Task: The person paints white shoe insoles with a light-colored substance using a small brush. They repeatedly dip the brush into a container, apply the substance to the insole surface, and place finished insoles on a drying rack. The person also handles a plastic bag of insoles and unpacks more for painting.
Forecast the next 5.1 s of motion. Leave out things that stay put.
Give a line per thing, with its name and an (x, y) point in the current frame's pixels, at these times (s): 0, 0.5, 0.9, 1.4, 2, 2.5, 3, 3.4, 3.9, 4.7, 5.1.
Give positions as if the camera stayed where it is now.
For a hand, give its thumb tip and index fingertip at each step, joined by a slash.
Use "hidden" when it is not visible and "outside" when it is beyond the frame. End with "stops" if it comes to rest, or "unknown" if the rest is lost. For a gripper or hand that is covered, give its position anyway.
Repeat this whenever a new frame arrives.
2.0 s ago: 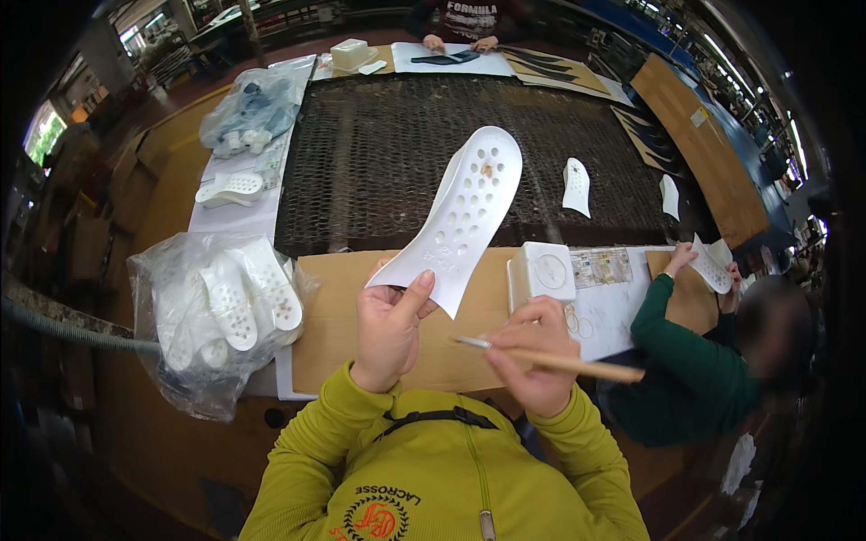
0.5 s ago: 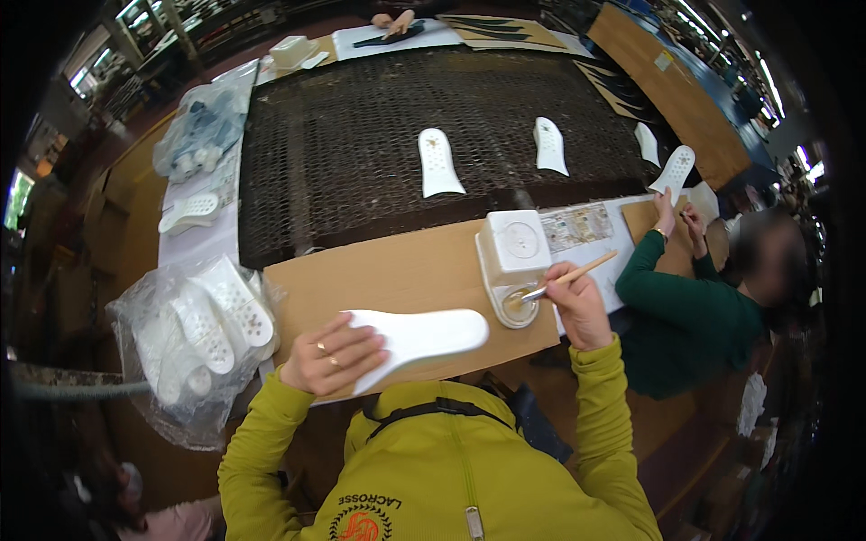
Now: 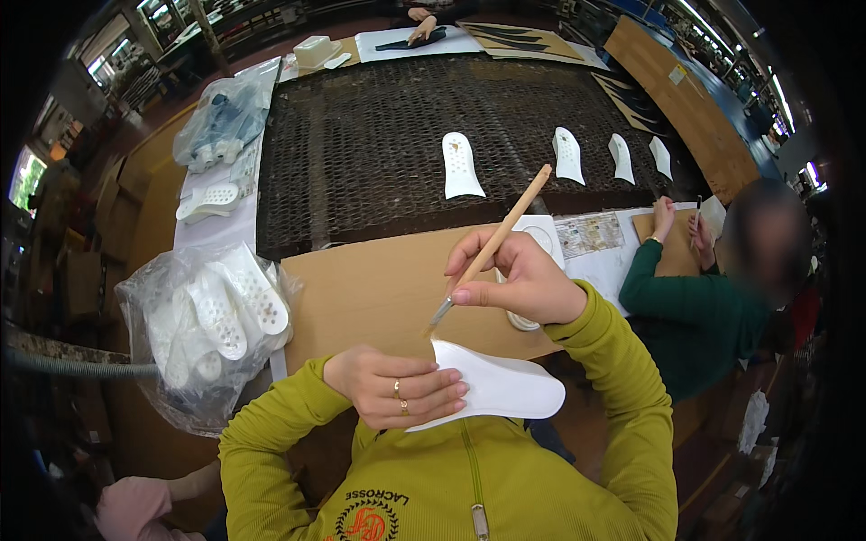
wooden-handled brush: (491, 248) (541, 280) (576, 277) (583, 303) (581, 291) (597, 292) (525, 363) (468, 398) (503, 351) (508, 355) (555, 307)
white perforated insole: (487, 387) (462, 365) (445, 342) (414, 279) (419, 295) (420, 294) (413, 269) (412, 260) (402, 250) (401, 257) (405, 241)
left hand: (435, 392)/(456, 391) (411, 377)/(431, 374) (381, 356)/(401, 358) (363, 314)/(380, 308) (369, 328)/(387, 326) (363, 342)/(382, 336) (366, 321)/(385, 313) (379, 305)/(396, 294) (381, 295)/(393, 282) (377, 304)/(389, 292) (363, 274)/(366, 258)
right hand: (457, 300)/(454, 273) (501, 323)/(494, 299) (538, 310)/(534, 291) (542, 309)/(546, 303) (550, 298)/(553, 282) (536, 283)/(546, 257) (476, 320)/(484, 301) (430, 358)/(421, 342) (443, 338)/(445, 309) (465, 317)/(470, 309) (513, 310)/(516, 307)

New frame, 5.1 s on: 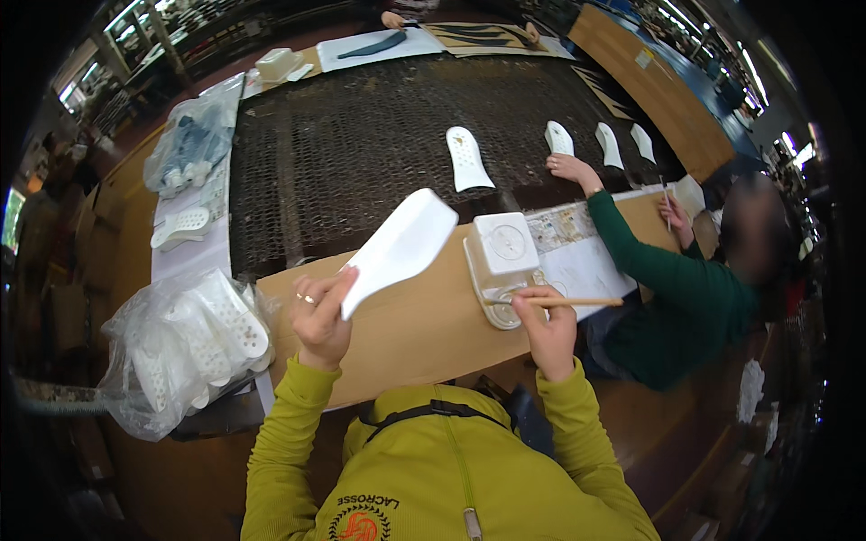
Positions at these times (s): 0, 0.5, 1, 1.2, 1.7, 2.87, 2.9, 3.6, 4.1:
wooden-handled brush: (555, 302) (535, 323) (508, 373) (493, 370) (501, 323) (566, 268) (560, 265) (361, 224) (303, 247)
white perforated insole: (396, 249) (417, 264) (435, 246) (437, 241) (398, 201) (361, 196) stops
clear plastic bag: (187, 349) (187, 349) (187, 349) (187, 349) (187, 349) (157, 369) (166, 367) (204, 363) (205, 344)
left hand: (353, 287)/(355, 270) (381, 306)/(377, 290) (388, 298)/(390, 281) (389, 293)/(386, 275) (380, 268)/(396, 261) (174, 328)/(171, 324) (171, 336)/(169, 340) (205, 339)/(184, 325) (151, 315)/(153, 320)
right hand: (512, 309)/(514, 305) (494, 329)/(497, 318) (445, 369)/(445, 359) (442, 376)/(438, 365) (452, 311)/(455, 297) (540, 269)/(537, 258) (533, 265)/(531, 254) (338, 228)/(337, 221) (273, 255)/(283, 245)

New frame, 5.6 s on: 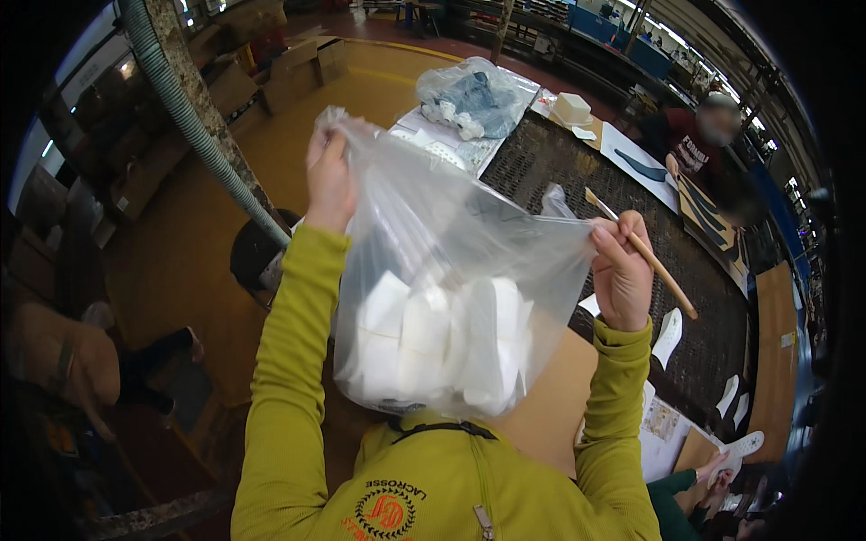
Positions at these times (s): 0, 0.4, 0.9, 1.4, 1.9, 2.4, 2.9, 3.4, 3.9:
wooden-handled brush: (641, 250) (469, 262) (473, 228) (474, 155) (539, 180) (544, 246) (544, 286) (564, 305) (580, 306)
clear plastic bag: (447, 270) (412, 297) (350, 233) (361, 195) (434, 226) (439, 220) (397, 95) (195, 260) (274, 387)
left hand: (336, 129)/(340, 115) (383, 239)/(371, 207) (340, 316)/(331, 301) (328, 270)/(323, 255) (419, 255)/(421, 233) (416, 208)/(432, 193) (371, 60)/(373, 51) (200, 304)/(191, 306) (311, 415)/(284, 415)
right hand: (599, 235)/(623, 230) (438, 261)/(469, 242) (416, 226)/(439, 211) (391, 137)/(422, 129) (496, 161)/(494, 172) (485, 266)/(489, 271) (539, 268)/(525, 275) (556, 297)/(554, 298) (562, 287)/(561, 292)

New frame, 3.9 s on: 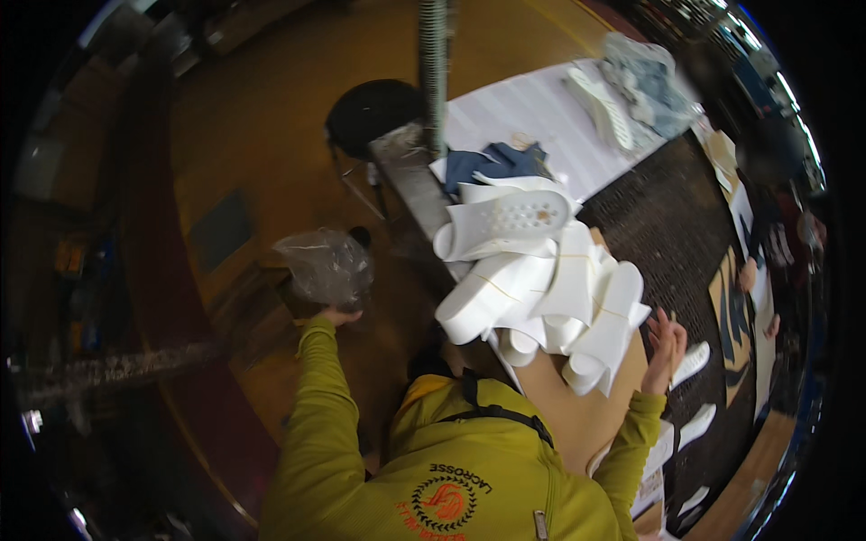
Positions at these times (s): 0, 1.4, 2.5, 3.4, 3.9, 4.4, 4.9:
wooden-handled brush: (673, 352) (592, 339) (621, 419) (621, 471) (619, 504) (608, 486) (607, 475)
loose bundle of white insoles: (507, 219) (526, 174) (544, 184) stops
banded bundle of white insoles: (606, 329) (588, 308) (623, 341) (637, 338) stops
white perforated insole: hidden hidden (627, 390) (607, 366) (614, 356) (628, 372) (594, 387)
white perforated insole: hidden hidden (638, 411) (605, 415) (616, 414) stops
left hand: (350, 311)/(320, 299) (490, 209)/(504, 179) (584, 391)/(618, 347) (604, 376)/(619, 335) (600, 357)/(609, 337) (623, 364)/(628, 359) (609, 362)/(602, 355)
right hand: (669, 324)/(664, 327) (591, 319)/(604, 324) (630, 388)/(639, 401) (623, 473)/(629, 472) (625, 491)/(628, 479) (608, 469)/(611, 465) (602, 456)/(602, 459)

